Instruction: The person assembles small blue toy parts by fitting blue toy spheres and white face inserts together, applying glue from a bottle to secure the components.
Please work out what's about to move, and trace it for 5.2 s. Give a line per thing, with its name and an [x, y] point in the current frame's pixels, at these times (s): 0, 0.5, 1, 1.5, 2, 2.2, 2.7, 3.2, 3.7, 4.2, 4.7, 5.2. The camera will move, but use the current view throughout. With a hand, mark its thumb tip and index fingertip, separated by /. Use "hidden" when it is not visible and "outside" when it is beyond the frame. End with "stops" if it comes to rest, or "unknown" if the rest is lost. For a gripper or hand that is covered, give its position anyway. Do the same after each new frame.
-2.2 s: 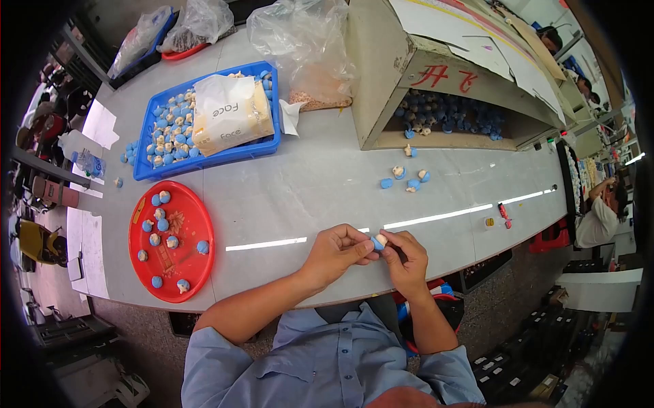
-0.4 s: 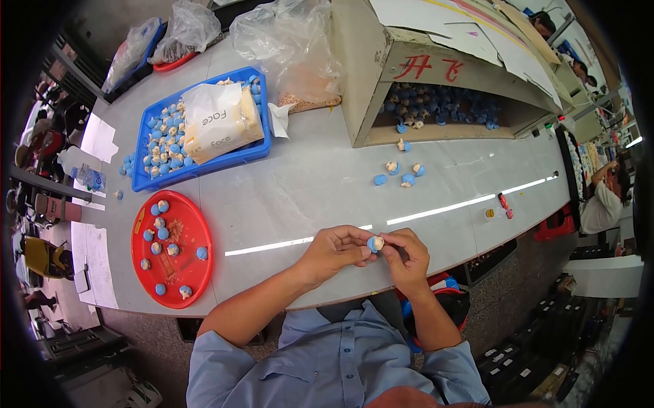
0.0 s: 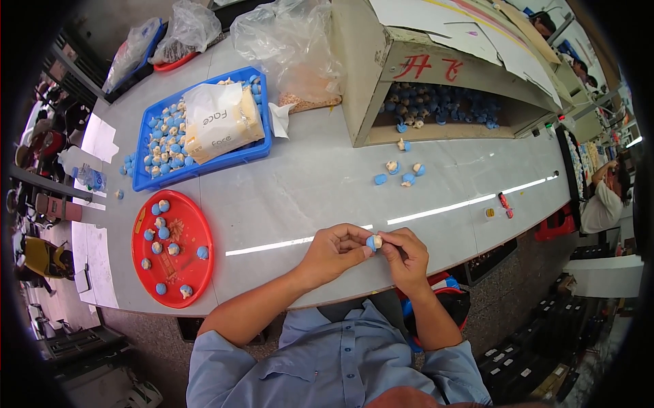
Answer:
blue toy head with white face: [374, 242] [372, 240] [376, 229] [387, 215] [485, 82] [484, 39] hidden hidden hidden hidden hidden hidden
blue toy head with white face: [408, 181] [408, 181] [408, 181] [408, 181] [408, 181] [408, 181] [408, 181] [408, 181] [408, 181] [408, 179] [406, 190] [389, 228]
left hand: [369, 249]/[372, 236] [363, 237]/[372, 233] [367, 225]/[374, 224] [354, 211]/[369, 214] [365, 212]/[371, 212] [367, 213]/[373, 213] [369, 217]/[374, 215] [366, 221]/[371, 221] [358, 217]/[363, 215] [351, 222]/[356, 219] [365, 197]/[364, 193] [369, 227]/[368, 209]
right hand: [384, 244]/[382, 233] [378, 244]/[379, 230] [382, 237]/[384, 225] [394, 221]/[398, 207] [501, 100]/[508, 84] [492, 48]/[497, 43] unknown

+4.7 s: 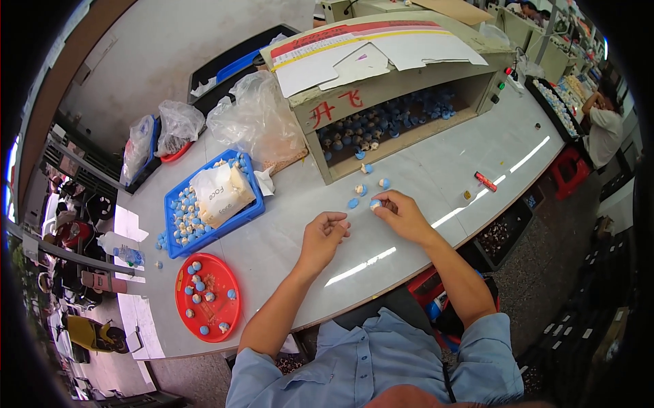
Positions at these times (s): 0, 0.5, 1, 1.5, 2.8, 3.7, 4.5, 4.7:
blue toy head with white face: [375, 205] [365, 240] [357, 249] [355, 253] [363, 262] [363, 257] stops
left hand: [345, 222]/[346, 219] [353, 245]/[353, 231] [360, 258]/[359, 239] [359, 260]/[360, 241] [363, 270]/[362, 255] [362, 266]/[367, 249] stops
right hand: [378, 212]/[376, 199] [369, 243]/[366, 233] [369, 239]/[356, 245] [369, 242]/[357, 250] [369, 264]/[364, 260] [371, 263]/[368, 255] stops

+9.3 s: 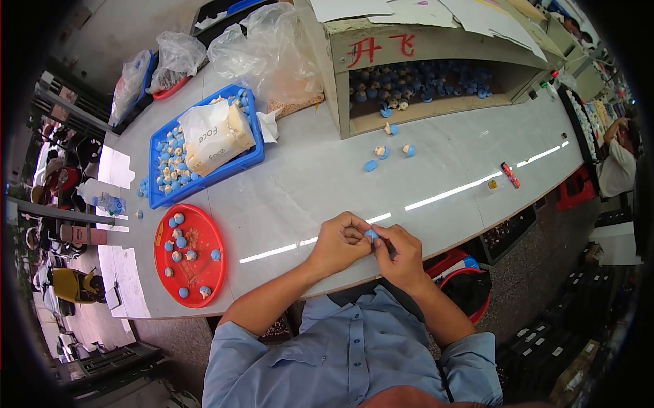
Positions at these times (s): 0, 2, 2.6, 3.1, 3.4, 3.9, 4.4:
left hand: [371, 239]/[369, 228] [370, 240]/[372, 228] [371, 241]/[376, 227] [374, 243]/[380, 220] stops

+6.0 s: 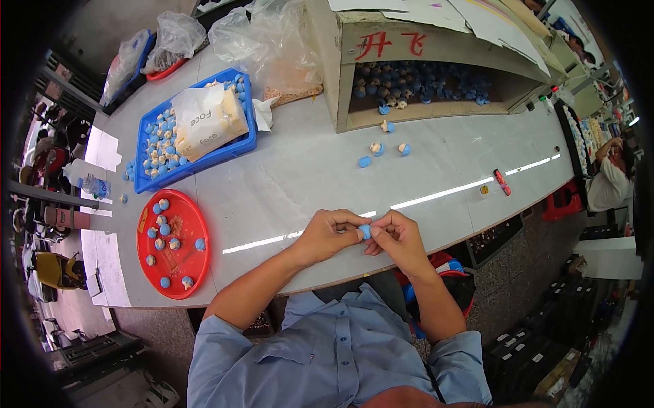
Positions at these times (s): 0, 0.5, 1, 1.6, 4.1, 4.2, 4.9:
left hand: [363, 235]/[372, 222] [363, 236]/[370, 224] [363, 238]/[372, 225] [361, 232]/[367, 220] [360, 236]/[357, 218] [359, 235]/[360, 219] [354, 235]/[353, 223]

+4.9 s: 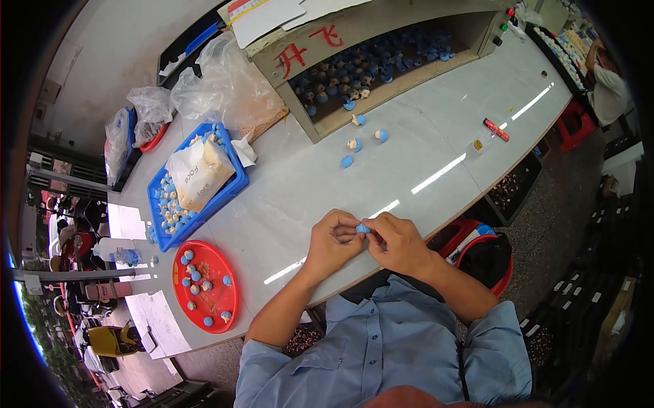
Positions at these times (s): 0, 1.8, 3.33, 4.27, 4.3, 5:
blue toy head with white face: [363, 228] [365, 223] [378, 231] [373, 240] stops
left hand: [362, 235]/[357, 223] [365, 233]/[361, 212] [380, 236]/[381, 216] [380, 246]/[382, 231] stops
right hand: [374, 234]/[369, 223] [371, 228]/[375, 216] [385, 229]/[392, 229] [378, 235]/[377, 229] [379, 235]/[378, 230] [379, 228]/[383, 232]

